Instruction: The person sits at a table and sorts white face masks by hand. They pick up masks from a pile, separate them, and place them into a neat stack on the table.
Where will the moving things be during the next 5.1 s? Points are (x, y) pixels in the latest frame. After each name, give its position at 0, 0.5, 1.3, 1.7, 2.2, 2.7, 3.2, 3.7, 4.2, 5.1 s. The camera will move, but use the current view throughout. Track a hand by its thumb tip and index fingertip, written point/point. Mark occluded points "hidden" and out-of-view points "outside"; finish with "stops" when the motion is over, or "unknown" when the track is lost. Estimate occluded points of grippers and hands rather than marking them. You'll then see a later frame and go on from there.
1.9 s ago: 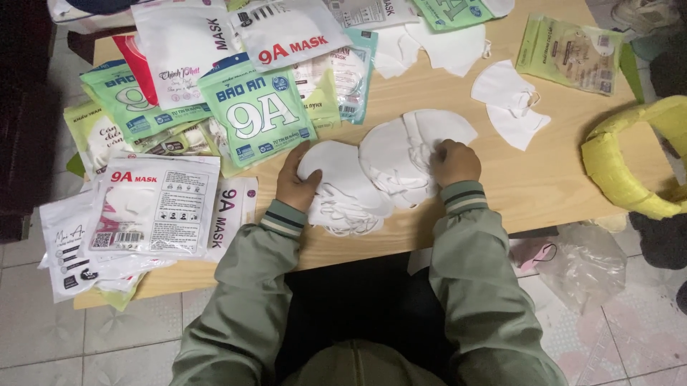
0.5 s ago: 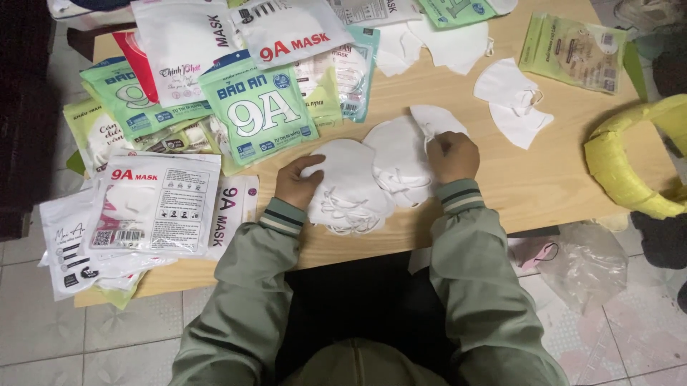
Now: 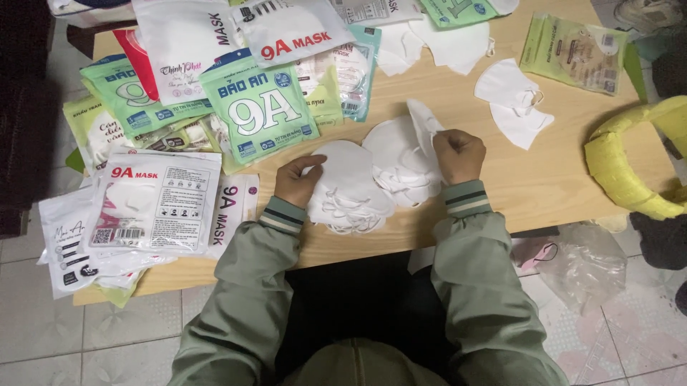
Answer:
stack of white masks: (348, 188) (349, 198) (326, 172) (312, 170) (318, 182) (322, 190) (322, 190) (324, 191) (325, 193) (340, 198)
loose pile of white masks: (401, 161) (401, 161) (399, 135) (420, 132) (439, 139) (442, 150) (428, 147) (433, 150) stops
white folded mask: (425, 134) (367, 162) (326, 159) (311, 159) (321, 169) (325, 179) (325, 178) (327, 179) (328, 180) hidden
white folded mask: hidden hidden hidden hidden hidden (391, 142) (383, 138) (385, 136) (389, 126) (339, 173)
left hand: (317, 163)/(321, 154) (327, 149)/(329, 154) (293, 155)/(286, 149) (288, 159)/(283, 144) (297, 165)/(292, 150) (299, 174)/(295, 149) (299, 173)/(299, 157) (301, 174)/(300, 158) (302, 177)/(302, 162) (304, 160)/(308, 164)
right hand: (440, 139)/(436, 136) (388, 154)/(381, 151) (394, 140)/(413, 117) (380, 139)/(384, 119) (380, 142)/(419, 115) (409, 155)/(413, 127) (398, 156)/(402, 140) (401, 148)/(403, 136) (400, 125)/(403, 120) (360, 154)/(361, 156)

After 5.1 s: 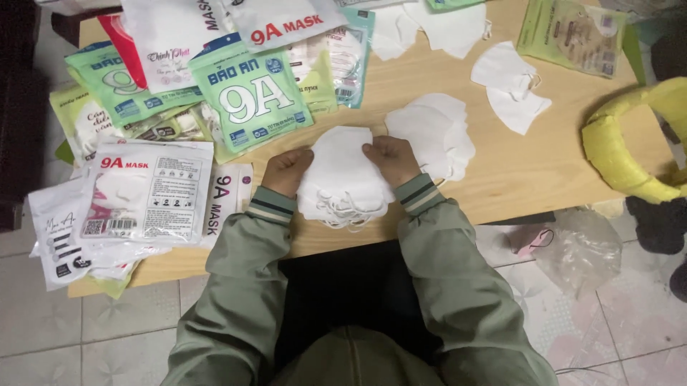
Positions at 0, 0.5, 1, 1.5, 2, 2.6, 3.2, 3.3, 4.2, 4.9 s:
white folded mask: (419, 134) (384, 139) (349, 162) (346, 163) (347, 176) hidden hidden hidden hidden hidden
white folded mask: hidden hidden hidden (423, 141) (418, 126) (345, 176) (348, 175) (348, 173) hidden hidden
white folded mask: hidden hidden hidden hidden hidden hidden (425, 142) (424, 141) (351, 174) (351, 176)
white folded mask: hidden hidden hidden hidden hidden hidden hidden hidden (430, 131) (436, 107)
left hand: (308, 150)/(312, 154) (307, 151)/(310, 145) (311, 151)/(324, 148) (321, 156)/(313, 157) (325, 167)/(324, 152) (327, 154)/(327, 155) (322, 159)/(320, 153) (320, 156)/(319, 149) (325, 156)/(325, 146) (324, 165)/(325, 147)
right hand: (364, 143)/(365, 146) (422, 125)/(412, 132) (381, 141)/(375, 151) (431, 133)/(454, 117) (435, 129)/(440, 120) (348, 169)/(360, 136) (437, 142)/(454, 131) (440, 134)/(453, 127) (427, 131)/(440, 120) (455, 124)/(461, 118)

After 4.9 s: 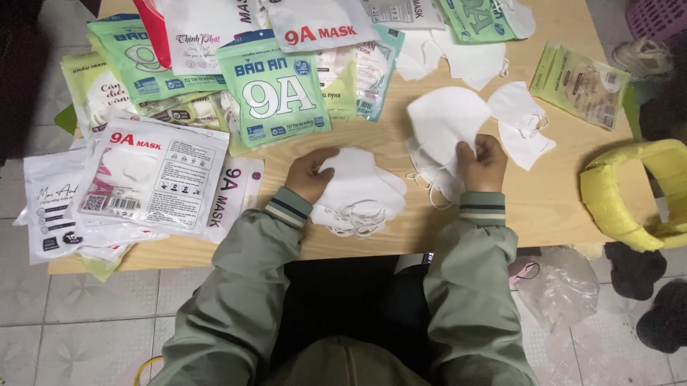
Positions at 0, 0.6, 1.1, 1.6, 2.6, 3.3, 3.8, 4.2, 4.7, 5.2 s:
stack of white masks: (357, 192) (360, 192) (361, 191) (367, 181) (363, 183) (363, 183) (363, 183) (362, 183) (356, 194) (364, 185)
white folded mask: (448, 123) (360, 173) (360, 178) (370, 165) hidden hidden hidden hidden hidden hidden
white folded mask: hidden hidden (450, 156) (462, 156) (367, 164) (366, 166) (366, 165) (363, 167) hidden hidden
white folded mask: hidden hidden hidden hidden (455, 159) (455, 158) (455, 158) (466, 152) (389, 167) (367, 174)
left hand: (332, 165)/(335, 147) (336, 161)/(335, 162) (337, 163)/(329, 158) (341, 154)/(351, 143) (345, 153)/(356, 148) (344, 156)/(355, 149) (342, 158)/(351, 160) (338, 161)/(339, 129) (340, 138)/(359, 157) (340, 157)/(345, 161)
right hand: (464, 142)/(470, 137) (407, 155)/(412, 148) (463, 170)/(472, 163) (480, 168)/(500, 156) (468, 162)/(479, 158) (462, 169)/(475, 160) (465, 168)/(473, 161) (487, 156)/(487, 157) (415, 171)/(421, 169) (452, 163)/(463, 157)

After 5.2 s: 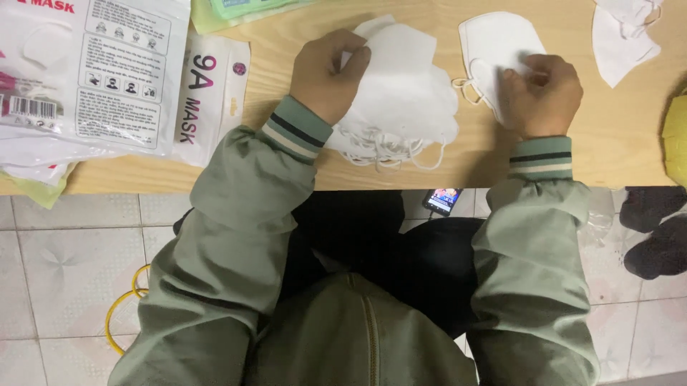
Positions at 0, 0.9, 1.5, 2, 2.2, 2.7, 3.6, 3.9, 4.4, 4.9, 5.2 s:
stack of white masks: (393, 99) (399, 99) (397, 98) (385, 117) (374, 128) (374, 128) (395, 95) stops
white folded mask: (502, 59) (403, 72) (403, 71) hidden hidden hidden hidden hidden hidden hidden hidden
white folded mask: hidden (501, 72) (502, 69) (460, 78) (437, 78) (451, 97) (404, 64) (400, 59) (402, 62) (397, 66) (397, 66)
white folded mask: hidden hidden hidden hidden (499, 26) (499, 26) (500, 64) stops
left hand: (363, 51)/(368, 57) (363, 41)/(375, 38) (364, 43)/(371, 44) (377, 55)/(391, 42) (393, 60)/(401, 46) (383, 55)/(402, 48) (369, 34)/outside (365, 33)/(372, 3) (367, 36)/(376, 7) (365, 41)/(377, 12) (366, 41)/(379, 15)
right hand: (510, 69)/(526, 61) (527, 68)/(541, 71) (516, 84)/(523, 68) (510, 61)/(530, 55) (492, 56)/(500, 36) (482, 87)/(495, 36) (498, 67)/(520, 64) (488, 86)/(514, 62) (511, 80)/(533, 62) (503, 75)/(524, 58) (506, 79)/(510, 71)

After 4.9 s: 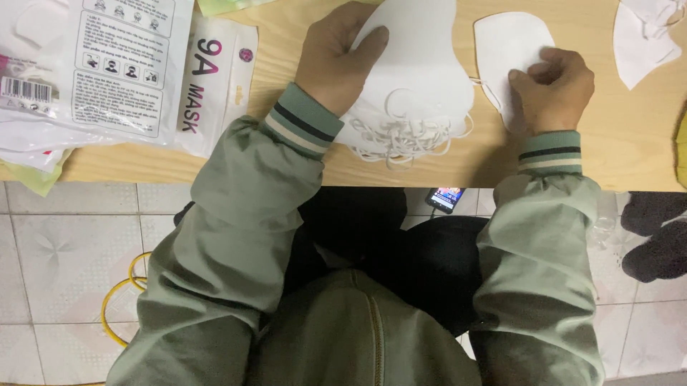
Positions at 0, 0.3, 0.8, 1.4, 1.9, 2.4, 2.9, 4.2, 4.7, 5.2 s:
stack of white masks: (408, 88) (408, 88) (404, 90) (407, 90) (410, 95) (406, 96) (399, 93) (389, 89) (494, 57) (516, 65)
white folded mask: (512, 62) (514, 64) (462, 76) (462, 86) (427, 84) (424, 82) (482, 99) outside (364, 27) (398, 58)
left hand: (381, 31)/outside (382, 31)/(397, 4) (375, 43)/(394, 19) (371, 46)/(390, 29) (385, 55)/(409, 38) (391, 60)/(418, 43) (377, 49)/(401, 35) outside unknown
right hand: (517, 72)/(540, 55) (520, 76)/(525, 68) (537, 53)/(547, 47) (470, 62)/(481, 41) (439, 102)/(455, 37) (441, 110)/(447, 40) (501, 89)/(514, 69) (352, 153)/(361, 69) (475, 87)/(504, 27) (548, 49)/(603, 26)

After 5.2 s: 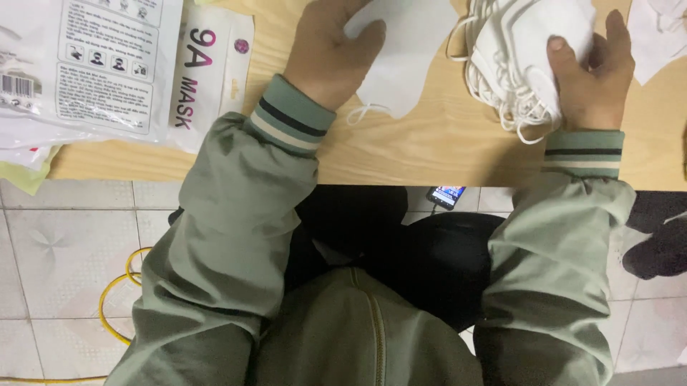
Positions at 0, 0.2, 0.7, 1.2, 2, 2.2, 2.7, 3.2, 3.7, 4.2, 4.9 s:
stack of white masks: (526, 59) (528, 58) (559, 37) (559, 37) (559, 37) (559, 37) (559, 37) (559, 37) (559, 37) (559, 37) (542, 55)
white folded mask: (403, 51) (405, 52) (409, 52) (414, 56) (397, 114) (396, 114) (410, 97) (392, 107) hidden hidden hidden
white folded mask: (550, 45) (553, 44) (568, 47) (580, 58) (465, 75) (463, 77) (529, 53) (460, 75) (432, 73) stops
left hand: (375, 18)/outside (375, 22)/outside (376, 24)/outside (404, 9)/(415, 15) (427, 22)/(411, 74) (427, 21)/(431, 70) (415, 39)/(418, 52) (412, 20)/(396, 57) (403, 58)/outside (400, 58)/(425, 30) (399, 57)/(425, 30)
right hand: (557, 41)/(616, 17) (552, 42)/(625, 11) (634, 15)/(627, 16) (659, 28)/(686, 7) (538, 38)/(548, 26) (542, 36)/(549, 25) (613, 24)/(622, 30) (514, 42)/(527, 22) (582, 38)/(610, 16) (566, 59)/(573, 52) (564, 57)/(622, 40)

